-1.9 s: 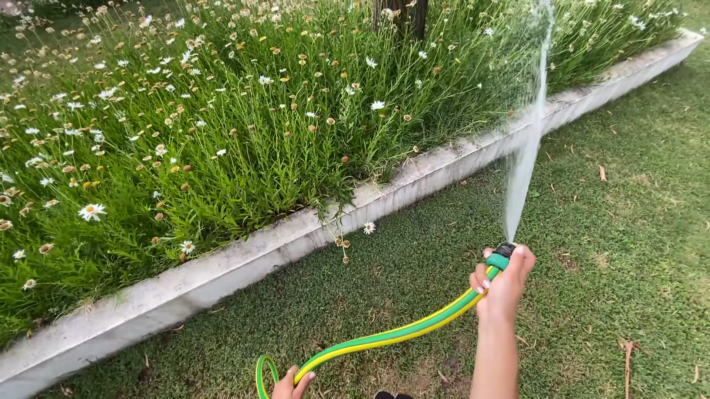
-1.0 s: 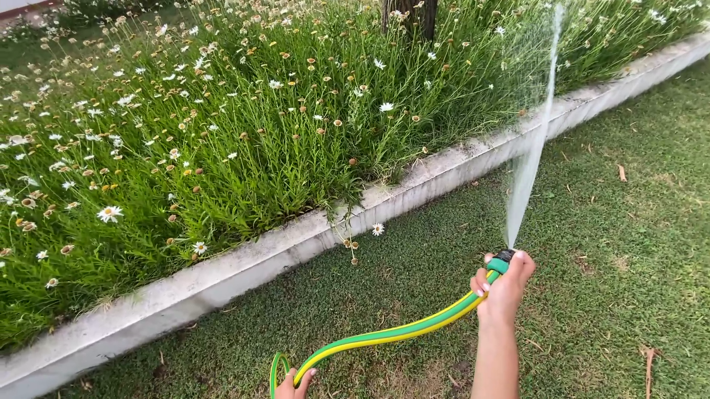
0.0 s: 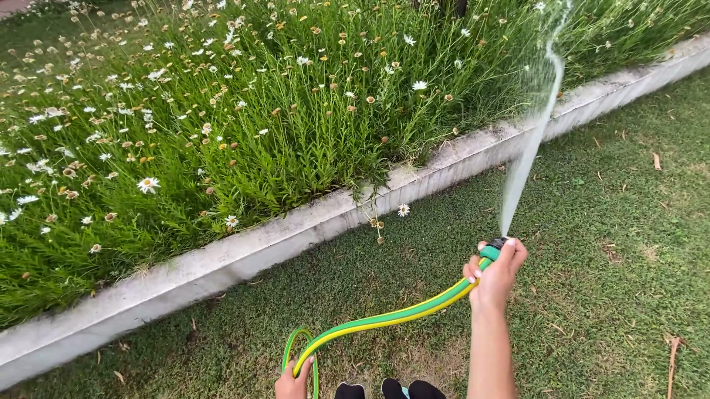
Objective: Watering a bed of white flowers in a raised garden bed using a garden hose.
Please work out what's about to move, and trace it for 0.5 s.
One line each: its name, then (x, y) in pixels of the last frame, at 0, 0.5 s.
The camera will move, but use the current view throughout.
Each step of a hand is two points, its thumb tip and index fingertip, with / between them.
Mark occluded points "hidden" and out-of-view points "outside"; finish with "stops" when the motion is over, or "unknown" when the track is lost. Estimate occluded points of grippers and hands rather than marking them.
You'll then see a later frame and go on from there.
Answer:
green and yellow garden hose: (406, 315) (377, 332)
left hand: (311, 354)/(296, 363) (286, 371)/(276, 382)
right hand: (510, 241)/(501, 241) (471, 263)/(465, 264)

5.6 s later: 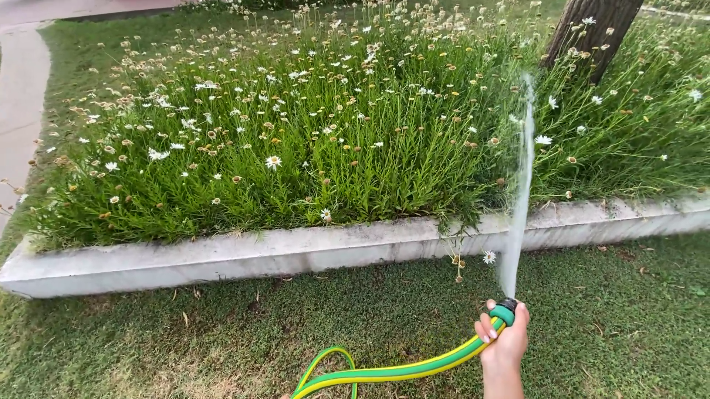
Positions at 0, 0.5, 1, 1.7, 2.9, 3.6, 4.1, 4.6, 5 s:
green and yellow garden hose: (417, 369) (411, 370) (412, 349) (439, 338) (495, 344) (516, 351) (533, 356) (530, 355) (538, 356)
right hand: (520, 305)/(512, 306) (513, 305)/(507, 305) (504, 276)/(496, 278) (537, 271)/(531, 274) (599, 275)/(591, 277) (624, 291)/(618, 290) (652, 298)/(641, 298) (647, 309)/(637, 311) (662, 311)/(650, 310)

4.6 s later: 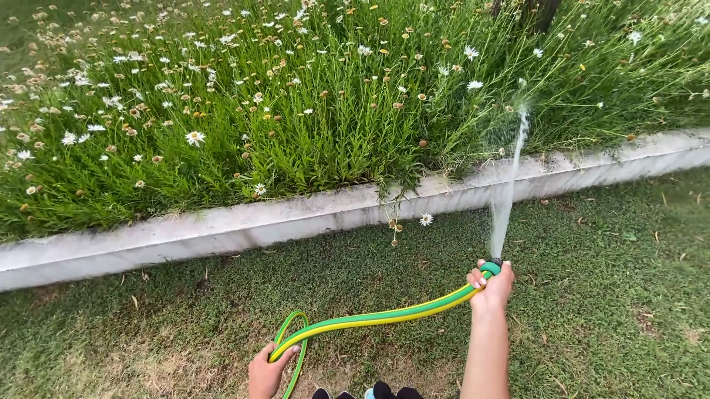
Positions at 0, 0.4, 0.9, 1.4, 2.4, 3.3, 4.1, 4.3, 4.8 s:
green and yellow garden hose: (402, 314) (410, 314) (422, 312) (390, 309) (318, 315) (327, 327) (415, 293) (428, 301) (461, 309)
left hand: (298, 348)/(290, 355) (305, 347)/(297, 353) (308, 334)/(297, 345) (286, 318)/(279, 322) (235, 313)/(222, 318) (252, 321)/(243, 324) unknown
right hand: (507, 262)/(499, 265) (518, 263)/(510, 263) (540, 267)/(533, 267) (515, 272)/(507, 271) (421, 290)/(415, 289) (429, 297)/(424, 295) (545, 258)/(537, 256) (560, 256)/(548, 252) (620, 265)/(606, 261)

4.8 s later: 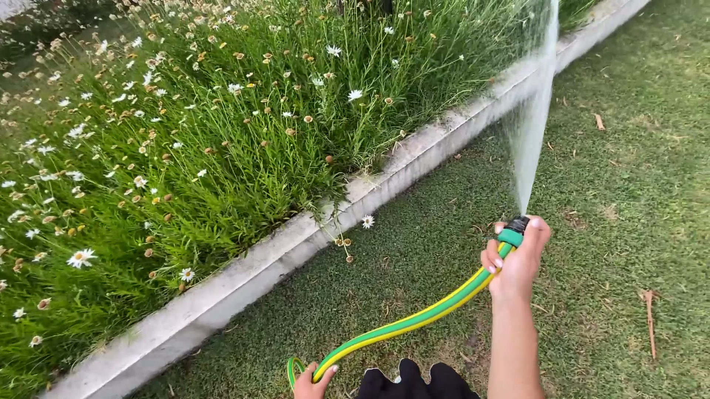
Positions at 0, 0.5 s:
green and yellow garden hose: (428, 315) (444, 310)
left hand: (337, 363)/(322, 378) (346, 353)/(332, 366)
right hand: (533, 221)/(521, 222) (564, 226)/(552, 227)

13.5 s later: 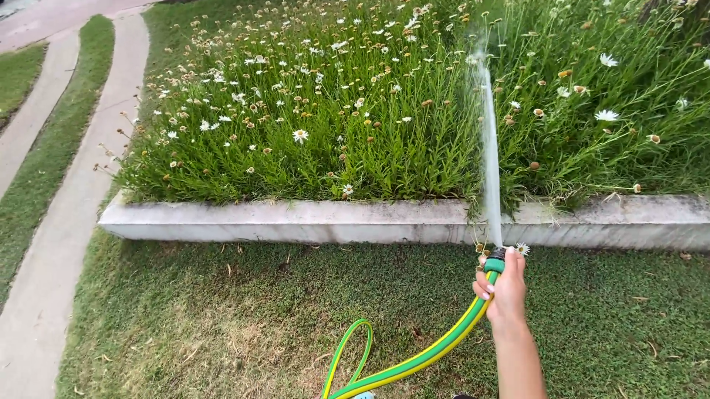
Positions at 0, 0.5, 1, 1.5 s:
green and yellow garden hose: (430, 354) (407, 346) (355, 336) (319, 318)
right hand: (511, 250)/(505, 249) (488, 245)/(483, 245) (429, 246)/(423, 253) (405, 247)/(391, 250)

